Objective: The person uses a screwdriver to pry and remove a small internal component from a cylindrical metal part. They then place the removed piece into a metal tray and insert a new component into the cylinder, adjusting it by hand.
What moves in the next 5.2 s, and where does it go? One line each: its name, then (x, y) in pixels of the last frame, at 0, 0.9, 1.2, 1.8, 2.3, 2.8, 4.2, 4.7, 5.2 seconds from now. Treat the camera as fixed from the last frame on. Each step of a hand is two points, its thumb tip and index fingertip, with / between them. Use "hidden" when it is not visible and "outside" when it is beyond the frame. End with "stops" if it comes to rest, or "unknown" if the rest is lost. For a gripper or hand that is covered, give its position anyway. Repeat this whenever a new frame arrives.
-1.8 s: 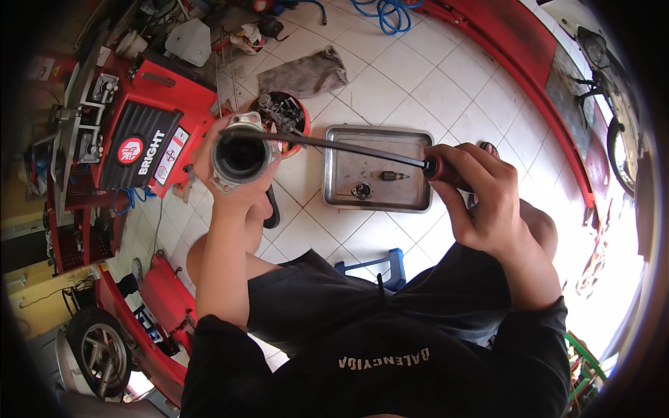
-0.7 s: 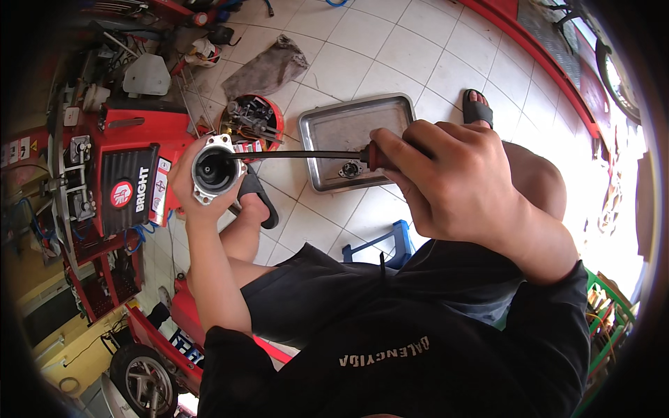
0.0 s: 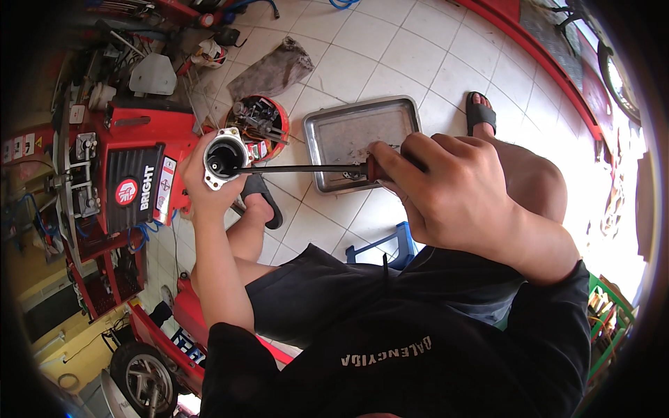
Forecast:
cylindrical metal motor housing: (224, 159) (240, 163) (240, 163) (219, 160) (230, 164) (237, 170) (266, 182) (253, 173) (264, 174)
long red-handled screwdriver: (334, 168) (341, 177) (341, 179) (355, 127) (428, 115) (346, 240) (361, 219) (359, 226) (354, 232)
left hand: (244, 158)/(225, 134) (249, 163)/(236, 135) (248, 165)/(235, 134) (239, 159)/(216, 135) (245, 160)/(225, 137) (245, 165)/(232, 140) (276, 170)/(266, 147) (267, 170)/(253, 143) (279, 173)/(265, 143)
right hand: (409, 184)/(383, 148) (411, 196)/(389, 159) (407, 200)/(390, 164) (429, 169)/(427, 131) (411, 186)/(390, 157) (379, 260)/(366, 262) (377, 234)/(373, 241) (376, 239)/(372, 246) (371, 242)/(370, 252)

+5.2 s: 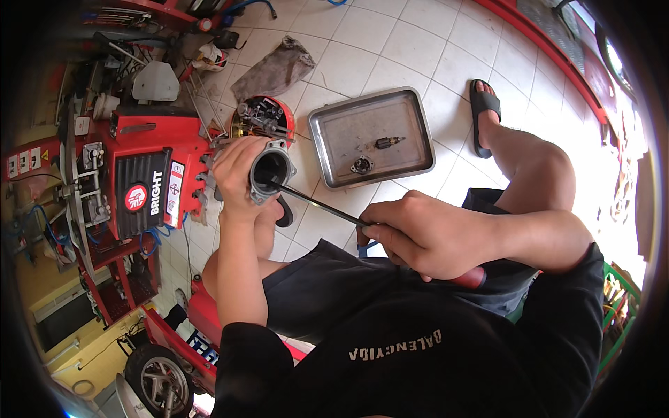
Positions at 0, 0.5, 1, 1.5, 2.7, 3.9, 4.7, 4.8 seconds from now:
cylindrical metal motor housing: (270, 171) (260, 166) (270, 165) (265, 162) (270, 165) (267, 161) stops
long red-handled screwdriver: (361, 224) (361, 213) (363, 216) (361, 221) (358, 221) (357, 217) (359, 205) (361, 202)
left hand: (285, 169)/(269, 141) (274, 169)/(257, 140) (285, 171)/(269, 138) (279, 162)/(262, 137) (290, 176)/(268, 140) (290, 156)/(272, 136) (282, 155)/(262, 134) (284, 156)/(265, 133)
right hand: (377, 233)/(377, 243) (385, 229)/(382, 237) (382, 228)/(381, 238) (382, 234)/(382, 242) (372, 231)/(365, 234) (371, 229)/(367, 230) (376, 221)/(375, 223) (376, 217)/(374, 220)

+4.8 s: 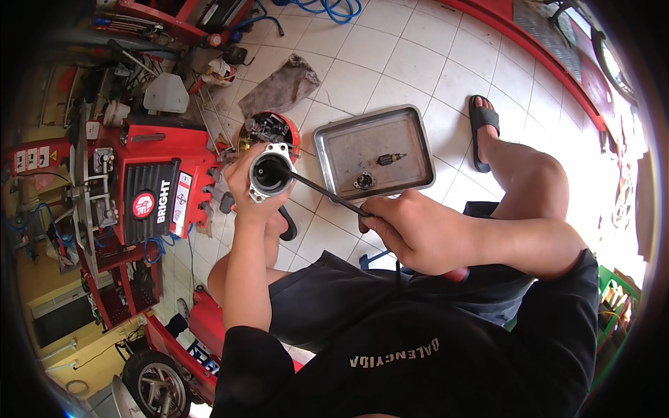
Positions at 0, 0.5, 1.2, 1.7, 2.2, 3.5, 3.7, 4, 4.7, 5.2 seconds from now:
cylindrical metal motor housing: (270, 173) (262, 164) (267, 172) (274, 175) (275, 176) (286, 182) (287, 182) (289, 182) stops
left hand: (290, 170)/(273, 148) (284, 161)/(268, 144) (286, 169)/(271, 149) (293, 175)/(277, 149) (297, 177)/(280, 151) (301, 180)/(290, 158) (302, 180)/(291, 158) (301, 180)/(292, 158) (304, 184)/(296, 162) (305, 185)/(300, 162)

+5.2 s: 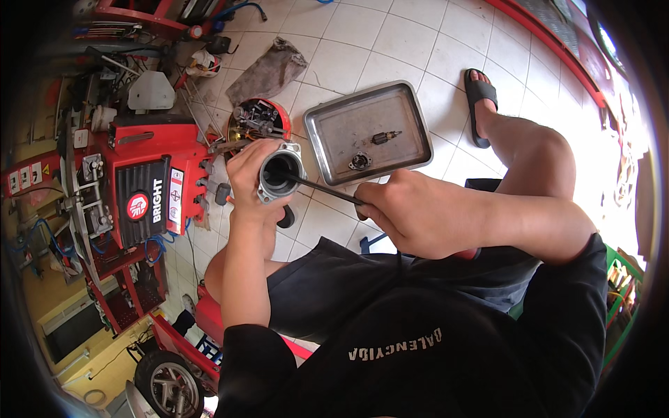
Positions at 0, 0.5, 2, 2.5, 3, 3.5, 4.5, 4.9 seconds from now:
cylindrical metal motor housing: (280, 172) (272, 173) (269, 174) (276, 173) (274, 167) (243, 163) (236, 169) (260, 158)
long red-handled screwdriver: (361, 202) (353, 203) (343, 196) (349, 193) (341, 202) (364, 192) (359, 160) (443, 53)
left hand: (293, 172)/(285, 148) (292, 166)/(277, 146) (289, 174)/(277, 145) (290, 170)/(282, 145) (285, 170)/(279, 142) (261, 162)/(247, 138) (258, 158)/(241, 143) (283, 158)/(271, 138)
right hand: (370, 214)/(375, 208) (373, 216)/(377, 212) (393, 219)/(388, 211) (397, 216)/(394, 210) (397, 222)/(393, 214) (414, 211)/(407, 203) (385, 148)/(386, 177) (415, 24)/(403, 31)

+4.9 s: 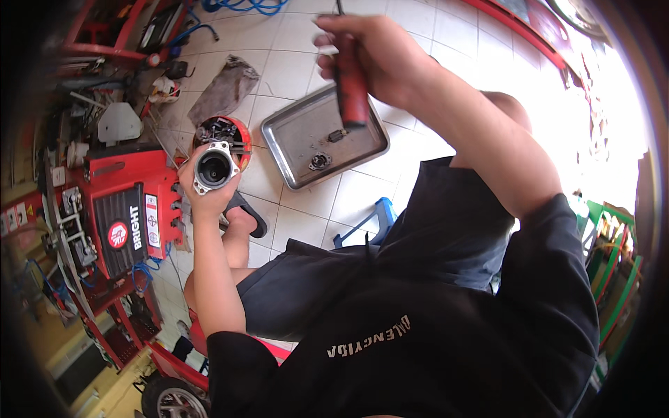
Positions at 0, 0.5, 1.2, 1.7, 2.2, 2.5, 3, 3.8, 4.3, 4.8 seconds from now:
cylindrical metal motor housing: (213, 169) (231, 182) (145, 219) (152, 212) (169, 194) (174, 184) (188, 165) (231, 166) (225, 177) (224, 169)
long red-handled screwdriver: (344, 37) (321, 61) (321, 135) (306, 141) stops
motor armature with shaft: (338, 135) (338, 135) (338, 135) (338, 135) (334, 134) (323, 136) (270, 99) (130, 227) (184, 198) (186, 188)
left hand: (235, 166)/(220, 149) (251, 179)/(238, 162) (165, 200)/(151, 196) (173, 196)/(160, 190) (190, 189)/(171, 177) (194, 184)/(177, 173) (208, 166)/(187, 151) (262, 168)/(233, 140) (259, 171)/(229, 151) (252, 168)/(221, 143)
right hand: (320, 18)/(314, 27) (295, 86)/(296, 85) (369, 135)/(373, 134) (358, 135)/(357, 130) (352, 132)/(353, 130) (329, 136)/(334, 135) (278, 93)/(296, 87) (175, 145)/(215, 147) (214, 157)/(231, 156) (210, 161)/(238, 150)

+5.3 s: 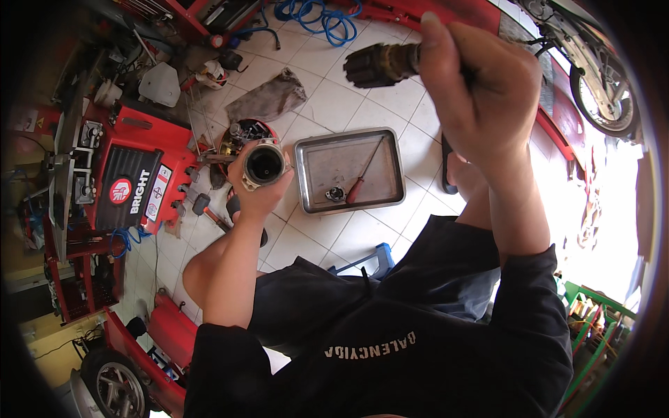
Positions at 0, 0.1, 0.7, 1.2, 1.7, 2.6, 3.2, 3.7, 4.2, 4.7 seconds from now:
cylindrical metal motor housing: (263, 164) (273, 166) (300, 178) (302, 181) (301, 185) (297, 184) (273, 156) (226, 163) (224, 161) (272, 155)
motor armature with shaft: (389, 64) (357, 107) (300, 179) (303, 181) (303, 183) (301, 182) (270, 152) (271, 150) (273, 148) (275, 146)
small round brush holder plate: (334, 194) (334, 194) (334, 194) (334, 194) (334, 194) (334, 194) (334, 194) (334, 194) (328, 197) (318, 104)
left hand: (291, 165)/(278, 149) (297, 170)/(283, 151) (327, 181)/(311, 160) (331, 186)/(316, 161) (334, 189)/(316, 164) (332, 188)/(319, 160) (304, 162)/(292, 144) (219, 141)/(218, 142) (228, 142)/(228, 142) (296, 161)/(283, 148)
right hand: (405, 35)/(444, 79) (369, 87)/(405, 107) (314, 166)/(343, 172) (315, 177)/(339, 179) (315, 176)/(336, 177) (310, 182)/(333, 174) (320, 120)/(352, 122) (363, 201)/(366, 190) (343, 198)/(340, 186) (351, 88)/(330, 93)

